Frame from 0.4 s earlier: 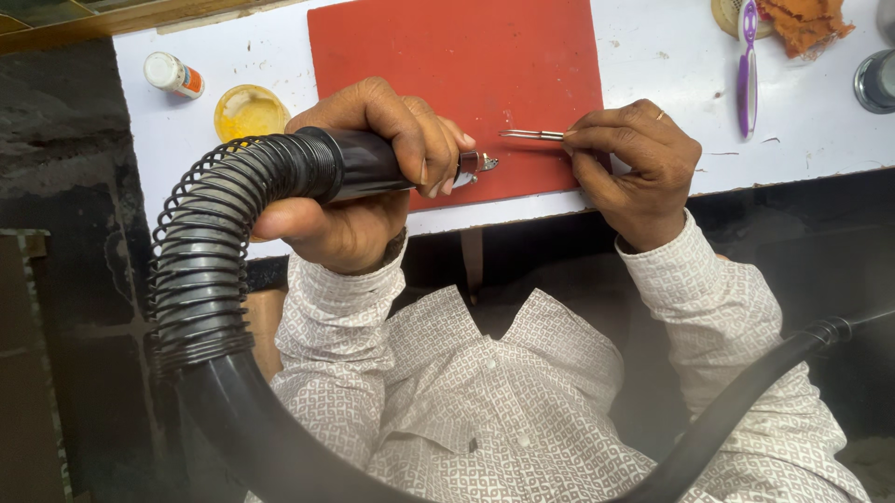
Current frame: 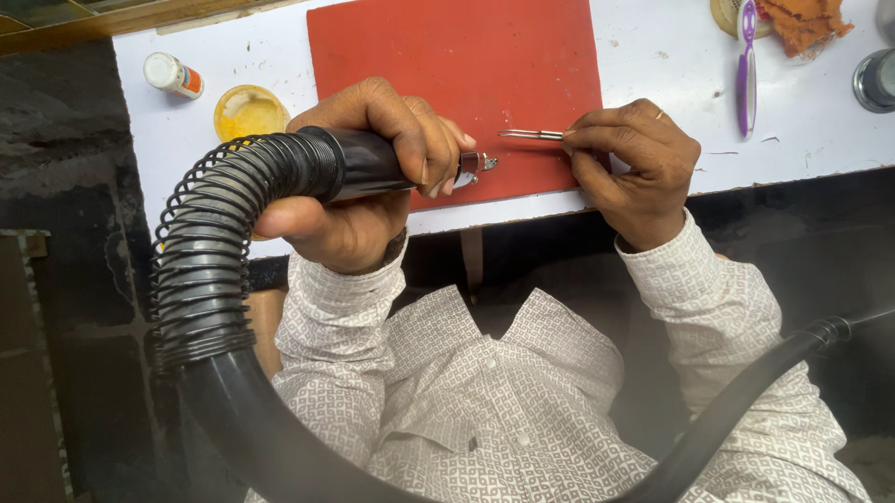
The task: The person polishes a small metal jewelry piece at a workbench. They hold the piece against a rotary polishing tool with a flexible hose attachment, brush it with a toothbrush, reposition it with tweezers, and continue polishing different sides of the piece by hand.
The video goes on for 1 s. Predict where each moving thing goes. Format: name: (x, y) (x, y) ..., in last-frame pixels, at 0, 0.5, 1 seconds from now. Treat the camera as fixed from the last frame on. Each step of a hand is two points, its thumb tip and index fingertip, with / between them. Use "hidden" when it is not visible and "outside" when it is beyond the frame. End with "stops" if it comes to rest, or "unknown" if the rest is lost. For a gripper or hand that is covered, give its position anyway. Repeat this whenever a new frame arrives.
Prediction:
metal tweezers: (538, 136) (541, 136) (528, 157)
right hand: (580, 139)/(572, 135) (582, 140)/(574, 136) (562, 160)/(562, 155)

